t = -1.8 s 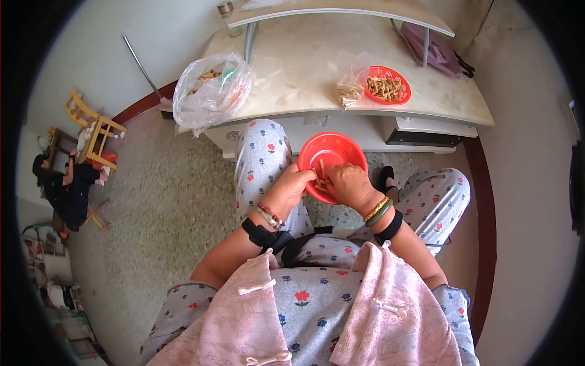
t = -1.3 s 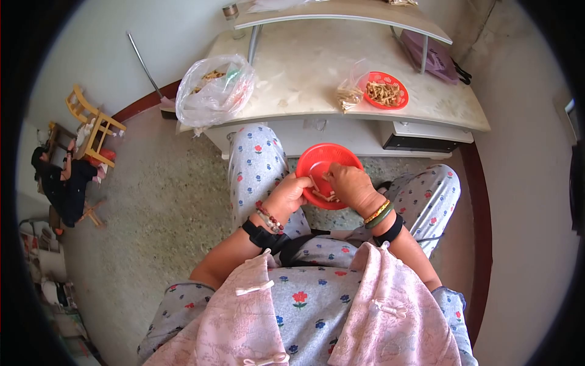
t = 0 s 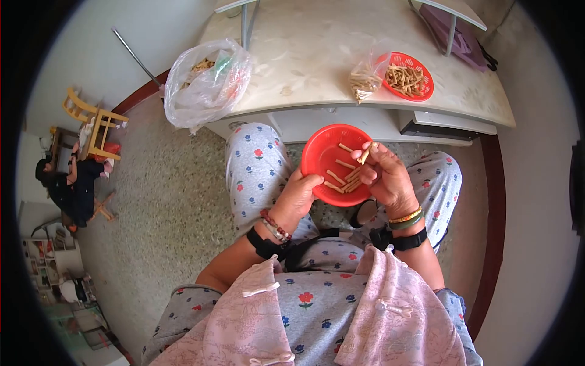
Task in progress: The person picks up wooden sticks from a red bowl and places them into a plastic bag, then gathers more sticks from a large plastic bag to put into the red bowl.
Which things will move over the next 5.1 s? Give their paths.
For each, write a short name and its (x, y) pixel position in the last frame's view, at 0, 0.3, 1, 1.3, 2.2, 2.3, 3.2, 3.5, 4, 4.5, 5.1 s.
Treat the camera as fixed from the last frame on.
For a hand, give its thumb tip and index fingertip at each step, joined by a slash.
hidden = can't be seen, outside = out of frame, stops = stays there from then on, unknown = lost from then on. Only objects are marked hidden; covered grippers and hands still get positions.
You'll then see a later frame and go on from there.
red plastic bowl: (339, 165) (345, 166) (339, 168) (337, 164) (365, 138) (362, 138) (356, 134) (356, 134) (353, 133) stops
short wooden stick: (365, 155) (382, 143) hidden hidden hidden hidden hidden hidden hidden hidden hidden
short wooden stick: (346, 148) (346, 148) (346, 148) (346, 148) (370, 125) (367, 127) (381, 121) (384, 118) (381, 111) (372, 113) (384, 43)
left hand: (322, 177)/(326, 160) (326, 179)/(332, 162) (320, 181)/(325, 161) (319, 179)/(324, 158) (344, 145)/(351, 122) (343, 142)/(349, 121) (337, 142)/(341, 120) (337, 141)/(341, 118) stops
right hand: (376, 145)/(367, 146) (395, 136)/(389, 138) (429, 64)/(426, 64) (389, 118)/(386, 115) (372, 136)/(376, 130) (373, 136)/(377, 132) (386, 121)/(387, 115) (382, 120)/(378, 108) (380, 118)/(379, 102) (378, 115)/(375, 115) (393, 48)/(386, 40)

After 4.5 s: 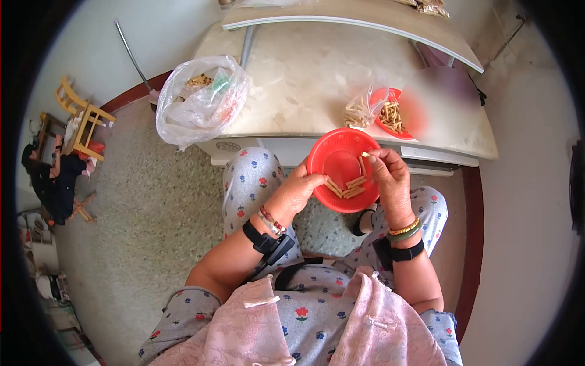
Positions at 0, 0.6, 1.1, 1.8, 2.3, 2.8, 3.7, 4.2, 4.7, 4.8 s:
red plastic bowl: (346, 170) (345, 169) (347, 154) (348, 149) (346, 146) (341, 145) (341, 168) stops
short wooden stick: (367, 155) (385, 84) hidden hidden hidden hidden hidden hidden hidden hidden
left hand: (327, 177)/(333, 154) (326, 176)/(331, 152) (323, 167)/(327, 150) (323, 166)/(328, 144) (319, 163)/(322, 143) (311, 155)/(314, 140) (324, 165)/(325, 154) stops
right hand: (372, 157)/(369, 156) (394, 90)/(388, 81) (399, 122)/(394, 119) (377, 153)/(373, 129) (380, 143)/(373, 127) (368, 147)/(365, 141) (338, 190)/(337, 176) (333, 185)/(334, 180) (334, 177)/(336, 169) (333, 178)/(333, 170)

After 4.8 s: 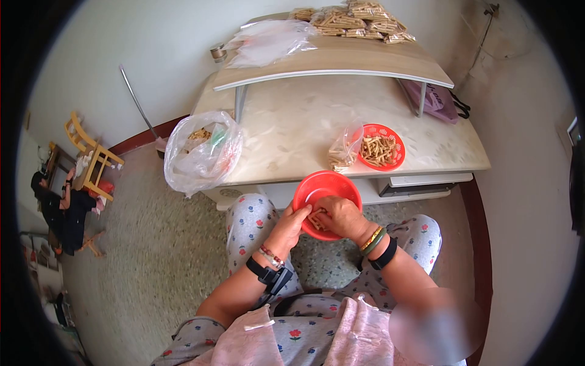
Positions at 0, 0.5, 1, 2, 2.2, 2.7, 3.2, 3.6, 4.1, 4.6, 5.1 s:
short wooden stick: hidden hidden hidden hidden hidden (345, 179) (361, 170) (373, 164) hidden hidden hidden
right hand: (319, 215)/(319, 208) (318, 216)/(317, 211) (327, 203)/(330, 200) (329, 215)/(329, 210) (321, 216)/(323, 211) (343, 183)/(343, 180) (359, 175)/(358, 169) (372, 169)/(371, 167) (378, 143)/(377, 141) (367, 126)/(375, 121) (350, 125)/(347, 118)

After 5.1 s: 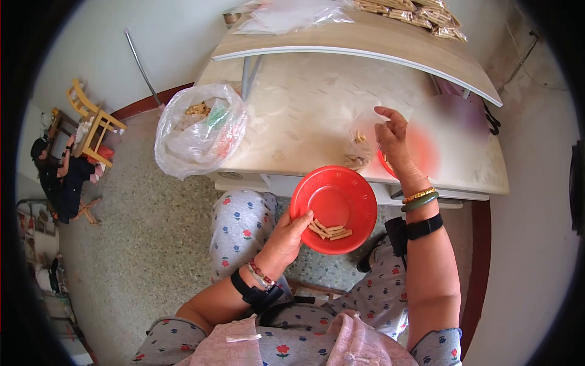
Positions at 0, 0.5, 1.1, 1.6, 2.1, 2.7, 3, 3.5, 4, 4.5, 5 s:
red plastic bowl: (334, 210) (331, 208) (328, 207) (328, 207) (329, 208) (330, 210) (329, 209) (325, 201) (319, 190) (331, 204) (325, 203)
small clear plastic bag of sticks: (362, 145) (365, 148) (368, 150) (368, 154) (370, 154) (360, 149) (357, 155) (362, 156) stops
right hand: (377, 126)/(375, 115) (395, 133)/(400, 117) (367, 175)/(374, 169) (384, 158)/(391, 137) (385, 131)/(390, 137) (372, 138)/(373, 136) (373, 155)/(374, 149) (378, 166)/(379, 152) (345, 218)/(341, 212) (319, 227)/(326, 218) (338, 205)/(333, 183)

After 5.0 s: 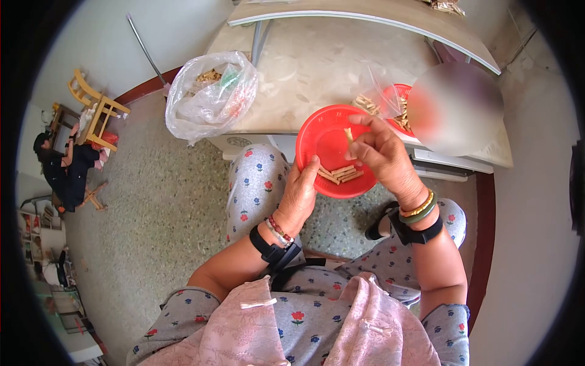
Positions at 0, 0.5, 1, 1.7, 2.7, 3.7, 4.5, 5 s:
short wooden stick: (349, 135) (374, 136) (376, 128) (372, 131) hidden hidden hidden hidden
left hand: (313, 156)/(320, 146) (317, 157)/(326, 147) (319, 158)/(326, 146) (320, 159)/(328, 148) (320, 160)/(327, 151) (323, 160)/(326, 148) (324, 161)/(326, 147) (320, 160)/(323, 148)
right hand: (356, 145)/(350, 126) (375, 132)/(363, 125) (384, 122)/(377, 119) (382, 127)/(375, 120) (399, 86)/(399, 77) (408, 88)/(415, 74) (332, 172)/(337, 167) (336, 164)/(339, 161)

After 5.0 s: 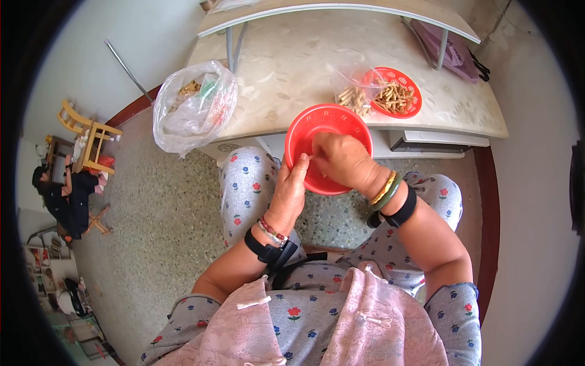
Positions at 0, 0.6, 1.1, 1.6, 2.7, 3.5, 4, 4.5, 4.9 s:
short wooden stick: hidden (325, 157) (328, 126) (348, 116) (349, 111) (367, 88) (366, 66) hidden hidden
right hand: (321, 156)/(323, 153) (331, 153)/(339, 148) (329, 134)/(329, 131) (354, 116)/(347, 113) (349, 117)/(338, 109) (373, 93)/(368, 91) (378, 71)/(377, 64) (366, 101)/(363, 96) (345, 145)/(345, 144)

